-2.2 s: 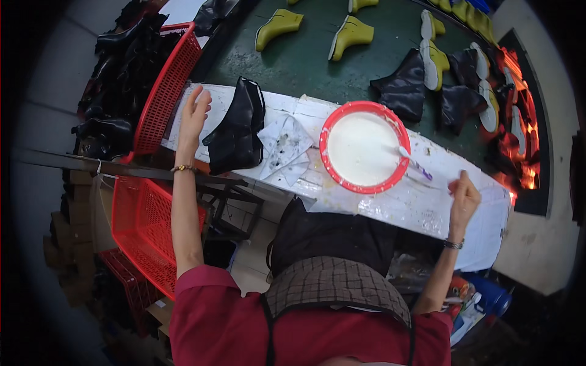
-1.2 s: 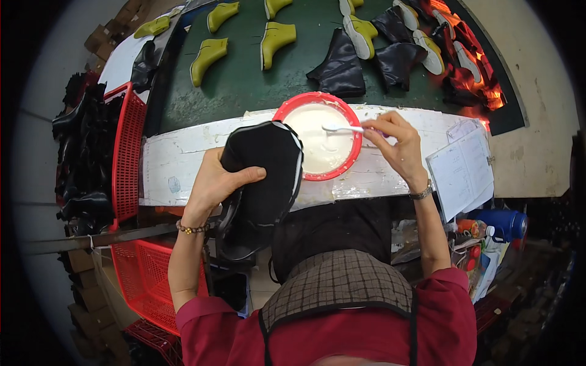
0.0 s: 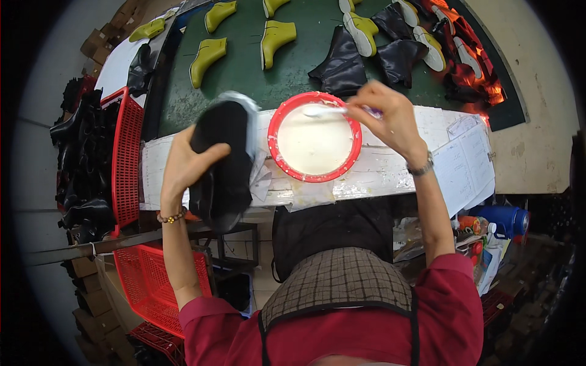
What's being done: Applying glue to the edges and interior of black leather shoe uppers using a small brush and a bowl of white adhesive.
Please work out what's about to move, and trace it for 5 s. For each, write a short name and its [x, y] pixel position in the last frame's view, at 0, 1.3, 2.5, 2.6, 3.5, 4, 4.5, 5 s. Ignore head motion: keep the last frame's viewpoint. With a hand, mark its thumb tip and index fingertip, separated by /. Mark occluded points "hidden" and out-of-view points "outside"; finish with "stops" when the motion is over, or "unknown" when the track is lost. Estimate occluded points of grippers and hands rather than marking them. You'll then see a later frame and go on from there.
white and purple toothbrush: [339, 111] [342, 101] [313, 127] [334, 130] [282, 130] [357, 136] [353, 145] [370, 134]
black leather boot upper: [224, 165] [273, 131] [252, 173] [241, 165] [314, 186] [288, 28] [328, 14] [323, 7]
left hand: [228, 148]/[224, 134] [255, 191]/[228, 146] [225, 196]/[221, 186] [218, 197]/[215, 185] [271, 207]/[283, 195] [276, 63]/[278, 62] [319, 25]/[314, 24] [340, 7]/[318, 14]
right hand: [350, 112]/[352, 106] [352, 108]/[354, 98] [335, 126]/[335, 114] [345, 130]/[346, 120] [301, 121]/[298, 111] [364, 124]/[370, 132] [361, 130]/[367, 136] [378, 119]/[373, 132]

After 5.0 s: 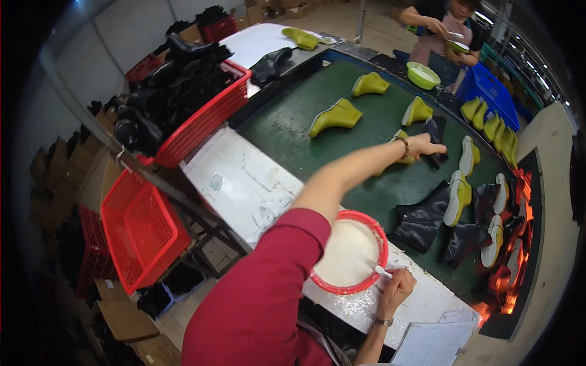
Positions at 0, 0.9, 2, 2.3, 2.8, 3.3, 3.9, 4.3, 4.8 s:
white and purple toothbrush: [385, 273] [392, 259] [368, 265] [365, 264] [345, 257] [371, 258] [378, 265] [346, 253] [369, 250]
black leather boot upper: [435, 139] [435, 153] stops
black leather boot upper: hidden [126, 138] [250, 196] [263, 251] [276, 255] [267, 194] [259, 183] [307, 217] [316, 227]
left hand: [447, 152]/[427, 140] [116, 100]/[115, 84] [267, 189]/[254, 152] [269, 241]/[274, 228] [286, 237]/[288, 230] [282, 186]/[266, 149] [235, 205]/[251, 171] [252, 236]/[281, 209] [259, 242]/[289, 217]
right hand: [400, 269]/[389, 274] [406, 259]/[396, 263] [378, 273]/[382, 268] [373, 272]/[378, 266] [353, 264]/[359, 259] [376, 265]/[381, 261] [382, 275]/[386, 272] [353, 265]/[359, 258] [373, 263]/[380, 258]

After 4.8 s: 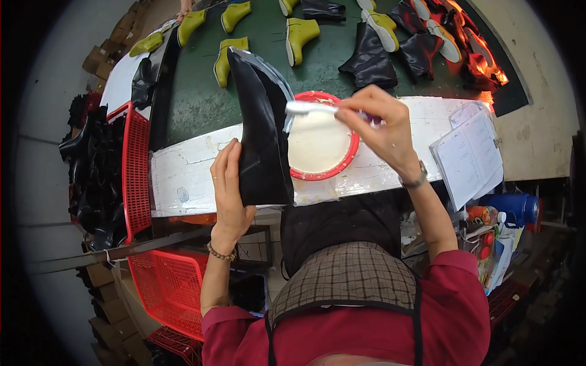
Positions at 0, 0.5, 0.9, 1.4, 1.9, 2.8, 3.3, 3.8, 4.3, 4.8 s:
white and purple toothbrush: [325, 109] [317, 139] [328, 132] [304, 119] [307, 112] [345, 121] [385, 91] [390, 93] [390, 95] [386, 91]
black leather boot upper: [263, 130] [260, 110] [239, 116] [260, 167] [278, 172] [262, 158] [257, 68] [292, 64] stops
black leather boot upper: [78, 142] [78, 142] [78, 142] [78, 142] [78, 142] [78, 142] [78, 142] [78, 142] [80, 139] [120, 118]
left hand: [246, 192]/[239, 144] [236, 173]/[230, 119] [226, 165]/[216, 130] [224, 198]/[226, 174] [240, 199]/[247, 178] [231, 195]/[234, 167] [253, 90]/[245, 78] [232, 90]/[228, 72] [94, 115]/[83, 120] [105, 154]/[101, 145]
right hand: [340, 116]/[341, 107] [334, 139]/[334, 128] [341, 137]/[343, 130] [330, 117]/[328, 105] [327, 113]/[325, 107] [354, 121]/[354, 112] [387, 104]/[385, 102] [393, 104]/[390, 102] stops

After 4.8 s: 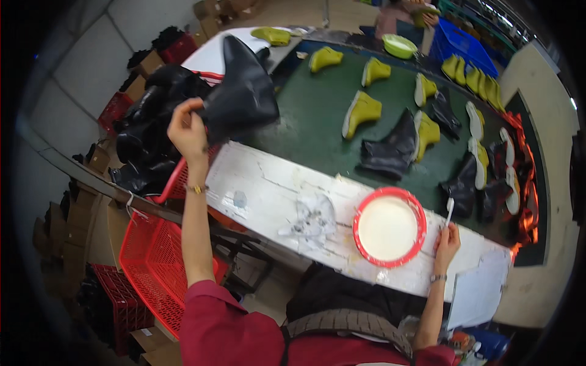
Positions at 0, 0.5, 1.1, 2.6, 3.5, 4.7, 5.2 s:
white and purple toothbrush: [449, 214] [422, 239] [419, 237] [418, 234] [421, 223] [419, 224] [405, 217]
black leather boot upper: [241, 93] [298, 203] [316, 233] [319, 195] [373, 210] [313, 218] [339, 249]
left hand: [199, 110]/[202, 99] [279, 186]/[276, 166] [327, 227]/[327, 214] [298, 231]/[310, 180] [338, 247]/[343, 204] [263, 238]/[276, 202] [285, 258]/[309, 219]
right hand: [447, 228]/[446, 225] [428, 246]/[430, 241] [427, 248]/[428, 241] [422, 242]/[424, 240] [427, 233]/[433, 224] [422, 229]/[425, 222] [419, 225]/[420, 218]

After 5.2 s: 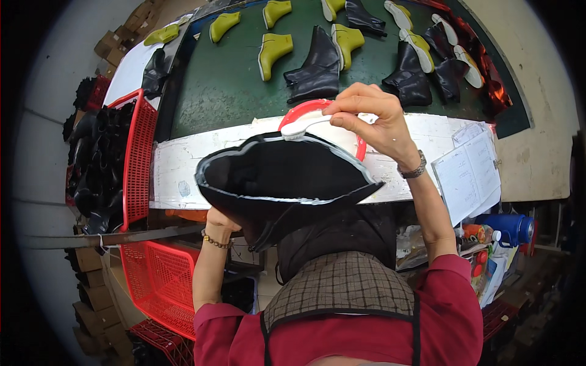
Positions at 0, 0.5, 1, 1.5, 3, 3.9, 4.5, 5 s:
white and purple toothbrush: [313, 122] [296, 143] [354, 138] [381, 111] [383, 113] [363, 136] [324, 138] [331, 145]
black leather boot upper: [279, 188] [322, 208] [264, 169] [274, 20] [303, 22] stops
black leather boot upper: hidden hidden hidden hidden [229, 152] [229, 157] [276, 201] [269, 188]
left hand: [235, 220]/[240, 173] [266, 225]/[298, 190] [223, 217]/[241, 166] [259, 40]/[265, 39] [214, 196]/[207, 187] [237, 135]/[201, 114] [276, 186]/[272, 175] [263, 173]/[262, 161]
right hand: [336, 123]/[332, 115] [322, 132]/[319, 121] [363, 135]/[362, 128] [385, 126]/[380, 121] [390, 126]/[387, 121] [369, 145]/[374, 141] [344, 139]/[343, 129] [345, 147]/[345, 139]

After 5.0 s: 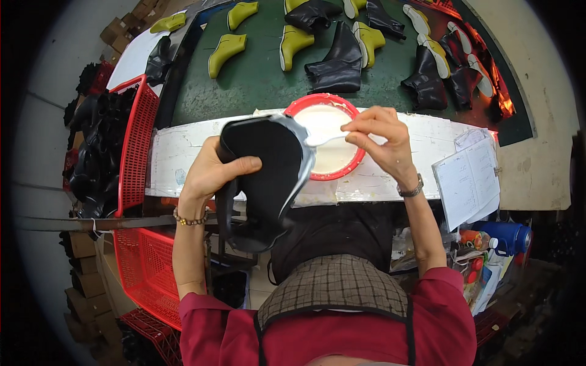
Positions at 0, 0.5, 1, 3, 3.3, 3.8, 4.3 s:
white and purple toothbrush: [331, 138] [355, 134] [358, 142] [358, 130] [334, 124] [318, 118] [311, 134]
black leather boot upper: [266, 178] [239, 156] [247, 151] [250, 148] [258, 168] [289, 177] [313, 201]
left hand: [260, 162]/[260, 150] [237, 137]/[221, 118] [253, 199]/[228, 141] [215, 182]/[208, 158] [218, 191]/[217, 165] [242, 199]/[244, 169] [260, 211]/[275, 182]
right hand: [346, 141]/[346, 133] [366, 132]/[366, 126] [368, 144]/[371, 139] [368, 132]/[370, 129] [350, 126]/[350, 116] [340, 122]/[339, 112] [334, 128]/[329, 119]

